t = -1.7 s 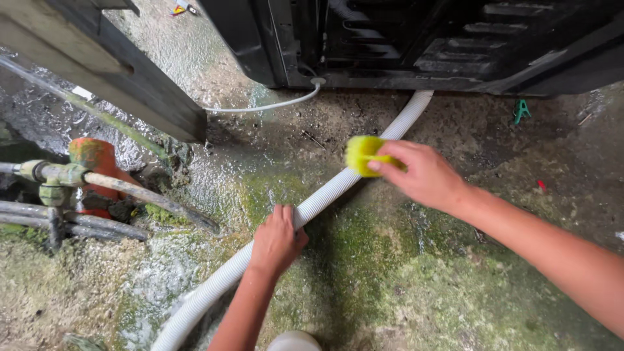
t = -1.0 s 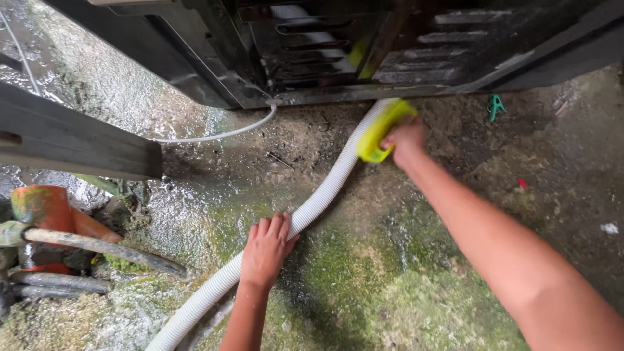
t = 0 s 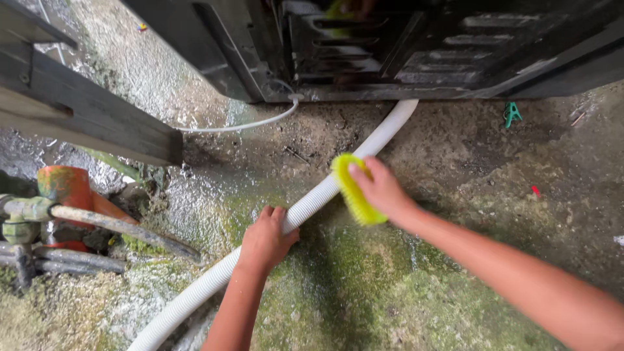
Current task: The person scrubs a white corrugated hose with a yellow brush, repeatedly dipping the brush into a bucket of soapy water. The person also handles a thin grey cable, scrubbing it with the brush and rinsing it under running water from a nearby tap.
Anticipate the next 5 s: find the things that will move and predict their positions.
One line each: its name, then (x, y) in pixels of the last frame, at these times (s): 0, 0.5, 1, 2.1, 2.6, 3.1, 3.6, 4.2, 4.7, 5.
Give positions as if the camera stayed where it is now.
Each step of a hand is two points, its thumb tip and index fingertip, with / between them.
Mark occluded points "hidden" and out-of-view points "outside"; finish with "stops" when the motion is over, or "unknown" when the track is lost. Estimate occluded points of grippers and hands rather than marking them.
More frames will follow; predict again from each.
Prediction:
white corrugated hose: (297, 213) (309, 234) (272, 251) (287, 215) (482, 186) (458, 188) (477, 267) (461, 302) (451, 321) (434, 303)
yellow scrub brush: (357, 189) (384, 131) (396, 137) (410, 231) (536, 187) (503, 277) (542, 338) (473, 93) (445, 180) (424, 216)
left hand: (295, 233)/(281, 214) (304, 255)/(294, 229) (268, 274)/(247, 254) (147, 120)/(162, 125) outside (558, 42)/(506, 23) (426, 118)/(466, 136) (439, 150)/(458, 133) (425, 159)/(441, 174) (388, 152)/(415, 144)
right hand: (352, 167)/(353, 176) (346, 134)/(366, 129) (400, 125)/(407, 129) (360, 215)/(369, 137) (582, 116)/(568, 88) (449, 243)/(423, 201) (471, 300)/(452, 254) (486, 50)/(516, 31) (443, 130)/(452, 120) (421, 167)/(430, 155)

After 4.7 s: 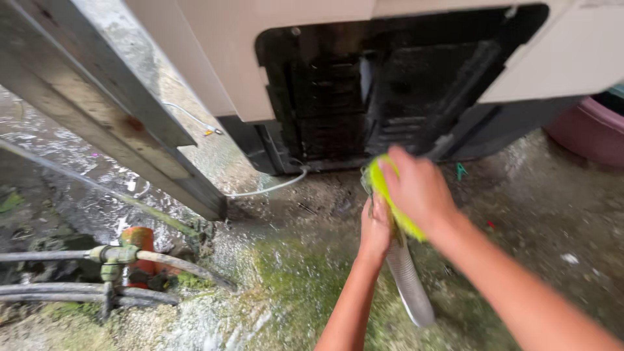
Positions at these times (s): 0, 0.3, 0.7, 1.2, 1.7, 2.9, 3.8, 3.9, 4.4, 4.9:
white corrugated hose: (411, 288) (406, 286) (402, 286) (380, 228) (388, 260) (363, 266) (338, 293) (345, 279) (371, 281) (415, 283)
yellow scrub brush: (392, 193) (379, 213) (373, 220) (397, 260) outside outside (329, 263) (285, 184) (296, 193) (327, 185)
left hand: (376, 180)/(395, 193) (359, 182)/(381, 179) (338, 186)/(367, 183) (326, 183)/(360, 184) (377, 156)/(394, 164) (334, 164)/(367, 171) (269, 175)/(306, 176) (279, 183)/(311, 181) (298, 197)/(317, 188) (325, 204)/(342, 197)
right hand: (384, 164)/(390, 159) (372, 183)/(378, 178) (371, 217)/(378, 216) (393, 271)/(394, 259) outside outside/(302, 342) (323, 254)/(338, 248) (279, 161)/(303, 165) (296, 193)/(308, 192) (332, 204)/(343, 202)

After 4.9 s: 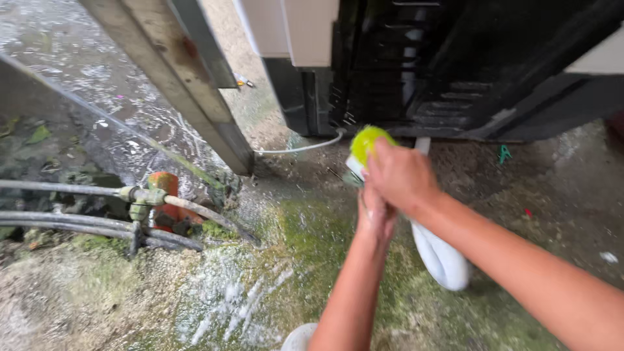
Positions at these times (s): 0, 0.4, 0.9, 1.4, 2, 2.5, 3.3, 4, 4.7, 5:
white corrugated hose: (444, 258) (428, 218) (411, 203) (399, 202) (399, 208) (396, 221) (398, 202) (415, 162) (367, 183) (346, 171)
yellow scrub brush: (371, 146) (486, 234) (452, 190) (403, 166) (429, 232) (440, 247) (447, 209) (460, 146) (417, 217) (374, 187)
left hand: (361, 168)/(378, 165) (323, 164)/(343, 159) (320, 148)/(347, 138) (338, 138)/(347, 149) (343, 172)/(350, 177) (340, 174)/(345, 180) (331, 153)/(339, 161) (409, 108)/(413, 124) (327, 146)/(336, 155) (330, 152)/(339, 158)
right hand: (373, 166)/(384, 167) (488, 230)/(489, 234) (413, 228)/(418, 197) (391, 189)/(400, 172) (426, 238)/(429, 237) (432, 236)/(431, 228) (423, 239)/(445, 213) (417, 196)/(420, 167) (415, 222)/(423, 219) (385, 203)/(393, 209)

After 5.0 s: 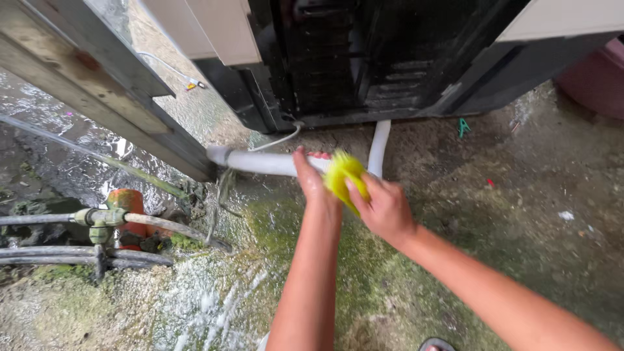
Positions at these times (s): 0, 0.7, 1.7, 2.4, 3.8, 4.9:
white corrugated hose: (317, 167) (355, 154) (339, 149) (332, 134) (337, 145) (339, 163)
yellow scrub brush: (345, 179) (429, 157) (397, 178) (359, 241) (388, 272) (386, 178)
small translucent plastic bucket: (263, 344) (263, 344) (263, 344) (263, 344) (384, 287) (381, 278)
left hand: (298, 149)/(308, 154) (281, 118)/(300, 127) (309, 116)/(318, 127) (323, 105)/(330, 118) (305, 116)/(317, 127) (343, 148)/(367, 154)
right hand: (358, 195)/(367, 199) (386, 192)/(401, 164) (397, 177)/(403, 183) (358, 268)/(365, 253) (383, 302)/(376, 298) (384, 176)/(394, 187)

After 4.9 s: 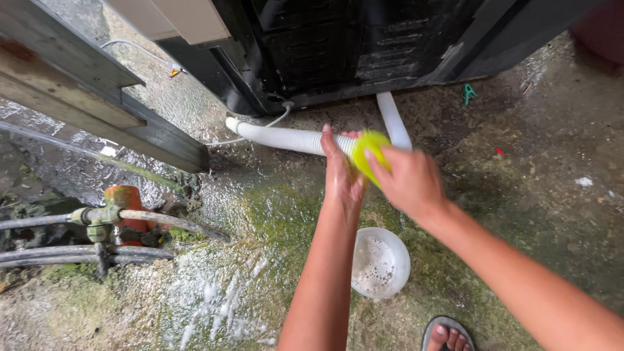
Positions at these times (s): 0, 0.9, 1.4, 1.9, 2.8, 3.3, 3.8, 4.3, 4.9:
white corrugated hose: (322, 143) (298, 127) (295, 80) (294, 78) outside outside outside outside (198, 25)
yellow scrub brush: (371, 156) (421, 119) (367, 130) (383, 138) (352, 125) (315, 88) (342, 111) (342, 115) (414, 147)
left hand: (324, 127)/(351, 130) (257, 111)/(275, 116) (311, 62)/(288, 66) (323, 58)/(323, 70) outside outside outside outside outside
right hand: (368, 154)/(379, 165) (412, 127)/(423, 134) (369, 133)/(379, 136) (389, 139)/(393, 142) (356, 127)/(362, 127) (305, 108)/(313, 100) (336, 129)/(340, 116) (320, 128)/(329, 126) (405, 135)/(416, 140)

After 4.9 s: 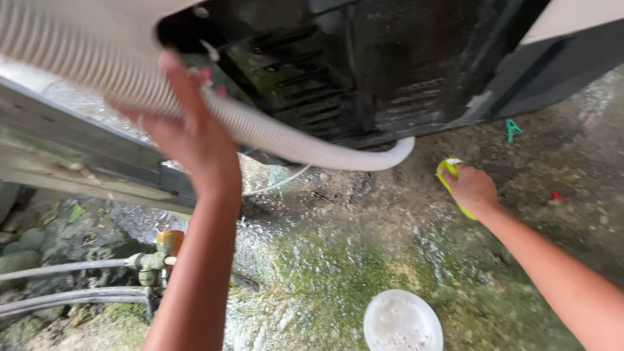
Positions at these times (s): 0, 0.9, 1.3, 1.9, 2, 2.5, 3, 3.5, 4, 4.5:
white corrugated hose: (224, 117) (338, 252) (349, 245) (359, 247) (355, 247) (357, 248) (371, 261) (364, 260) (363, 263) (364, 272)
yellow scrub brush: (454, 183) (442, 327) (429, 317) (400, 165) (427, 178) (455, 208) (375, 186) (375, 205) (377, 214) (394, 205)
left hand: (178, 79)/(113, 82) (331, 251)/(324, 251) (373, 240)/(355, 218) (377, 243)/(369, 219) (378, 242)/(370, 216) (379, 238)/(363, 216) (391, 252)/(372, 247) (375, 254)/(363, 249) (374, 256)/(364, 251) (381, 268)/(363, 268)
right hand: (443, 172)/(457, 176) outside (425, 348)/(418, 336) (402, 167)/(410, 163) (426, 176)/(435, 170) (450, 203)/(465, 202) (366, 163)/(386, 181) (363, 192)/(375, 188) (361, 204)/(371, 203) (381, 183)/(400, 193)

